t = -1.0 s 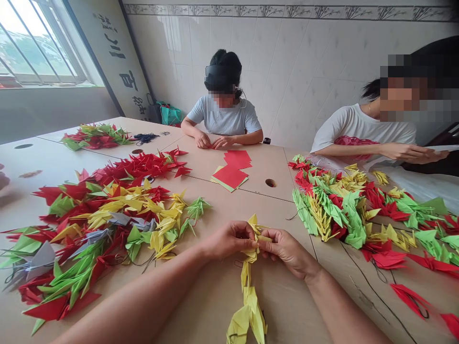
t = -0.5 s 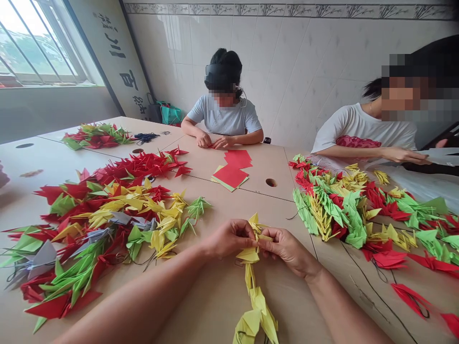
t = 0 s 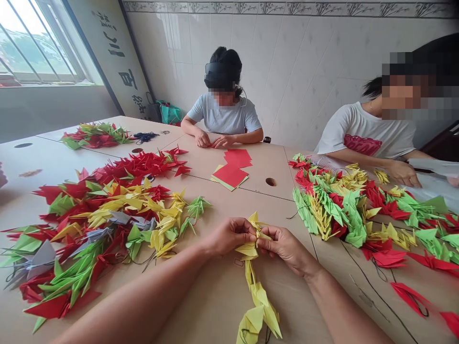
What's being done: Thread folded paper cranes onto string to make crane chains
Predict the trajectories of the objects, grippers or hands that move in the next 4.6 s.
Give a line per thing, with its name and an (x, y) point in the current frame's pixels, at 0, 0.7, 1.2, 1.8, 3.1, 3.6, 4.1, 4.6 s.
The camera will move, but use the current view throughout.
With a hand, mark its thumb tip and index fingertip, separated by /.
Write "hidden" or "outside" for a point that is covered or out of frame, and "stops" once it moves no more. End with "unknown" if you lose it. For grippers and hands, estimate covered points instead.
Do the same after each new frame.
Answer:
left hand: (260, 238)/(255, 237) (260, 241)/(256, 238) (261, 242)/(253, 239) (259, 240)/(252, 234) (262, 241)/(254, 231) (259, 247)/(256, 228) (252, 249)/(248, 232) (245, 263)/(242, 248)
right hand: (256, 240)/(258, 244) (258, 239)/(257, 246) (253, 241)/(257, 248) (256, 238)/(258, 246) (256, 235)/(258, 241) (261, 228)/(259, 228) (274, 242)/(275, 234) (255, 282)/(255, 279)

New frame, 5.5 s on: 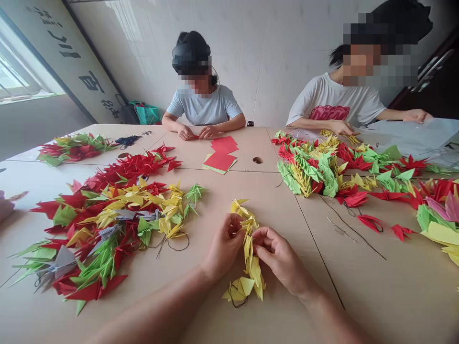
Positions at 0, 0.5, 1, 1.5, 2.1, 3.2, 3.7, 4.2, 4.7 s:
yellow paper crane chain: (248, 248) (261, 240) (256, 250) (253, 250) (253, 241) (257, 249) stops
left hand: (248, 229)/(243, 226) (247, 229)/(250, 226) (241, 229)/(247, 226) (241, 226)/(246, 224) (253, 232)/(250, 227) (259, 239)/(252, 240) (260, 236)/(255, 235) (261, 239)/(255, 227) (265, 256)/(256, 221)
right hand: (252, 244)/(254, 239) (266, 236)/(266, 232) (258, 243)/(263, 245) (255, 246)/(261, 248) (256, 238)/(252, 238) (255, 239)/(258, 249) (256, 236)/(260, 248) (260, 232)/(261, 242) (262, 230)/(264, 235)

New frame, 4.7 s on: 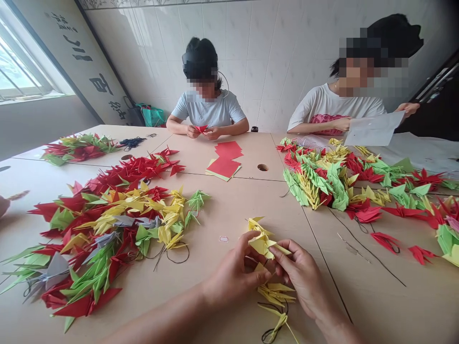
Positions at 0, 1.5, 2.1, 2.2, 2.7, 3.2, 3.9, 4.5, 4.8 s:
yellow paper crane chain: (264, 268) (250, 256) (256, 258) (256, 258) (257, 260) (260, 263) stops
left hand: (272, 277)/(262, 235) (250, 237)/(240, 223) (259, 247)/(251, 228) (261, 251)/(253, 228) (256, 245)/(252, 223) (263, 254)/(252, 222) (265, 259)/(256, 225) (267, 262)/(260, 229) (267, 262)/(260, 231)
right hand: (269, 246)/(271, 251) (263, 259)/(261, 254) (260, 255)/(256, 248) (261, 254)/(258, 246) (262, 254)/(259, 245) (264, 252)/(259, 244) (269, 251)/(262, 245) (265, 254)/(261, 249) (265, 254)/(261, 250)

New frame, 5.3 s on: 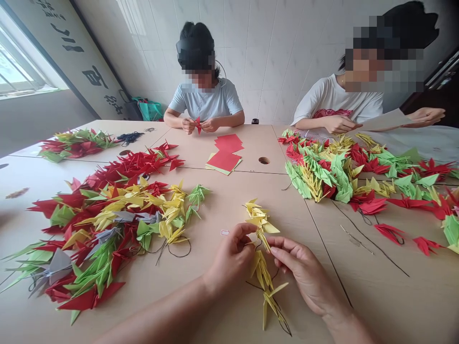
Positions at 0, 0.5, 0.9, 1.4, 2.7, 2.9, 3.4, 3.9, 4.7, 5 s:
yellow paper crane chain: (261, 257) (262, 255) (263, 255) (263, 255) (266, 257) (266, 257) (265, 257) (261, 253) (259, 244) (260, 245)
left hand: (257, 248)/(258, 232) (262, 241)/(257, 240) (264, 241)/(260, 236) (260, 241)/(259, 234) (270, 249)/(264, 243) (269, 249)/(263, 241) (268, 242)/(259, 239) (253, 231)/(250, 226) (260, 235)/(252, 226) (258, 235)/(250, 233)
right hand: (269, 247)/(261, 238) (267, 247)/(260, 238) (276, 242)/(269, 240) (280, 240)/(276, 246) (266, 247)/(273, 261) (266, 248)/(273, 262) (268, 244)/(268, 255) (277, 238)/(270, 248) (266, 247)/(262, 233) (267, 245)/(260, 234)

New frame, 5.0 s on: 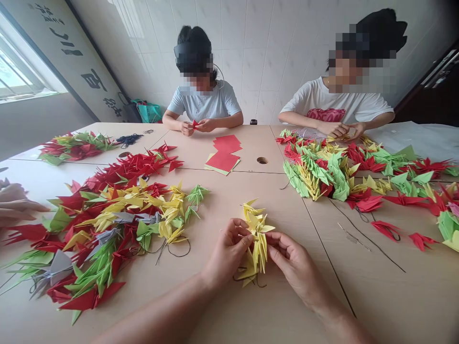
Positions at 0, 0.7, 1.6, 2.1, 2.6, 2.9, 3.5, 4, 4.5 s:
left hand: (256, 233)/(249, 231) (264, 245)/(256, 237) (263, 238)/(257, 244) (267, 249)/(257, 250) (267, 250)/(258, 253) (268, 247)/(257, 252) (269, 250)/(260, 243) (255, 233)/(250, 233) (262, 238)/(260, 239)
right hand: (265, 243)/(258, 233) (264, 245)/(258, 235) (266, 243)/(261, 248) (265, 250)/(267, 259) (264, 251)/(268, 259) (264, 246)/(269, 256) (275, 235)/(268, 234) (263, 249)/(273, 240) (265, 243)/(264, 248)

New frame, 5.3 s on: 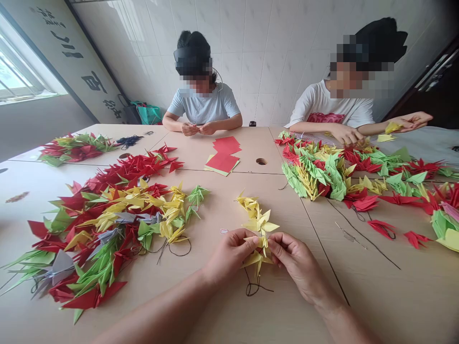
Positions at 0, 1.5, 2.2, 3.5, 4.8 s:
yellow paper crane chain: (260, 234) (262, 225) (263, 224) (258, 225) (259, 227)
left hand: (261, 237)/(259, 247) (259, 234)/(256, 237) (262, 241)/(262, 236) (265, 246)/(261, 245) (269, 250)/(263, 242)
right hand: (267, 240)/(267, 250) (270, 236)/(263, 230) (262, 246)/(267, 251) (266, 248)/(268, 256) (264, 246)/(266, 252)

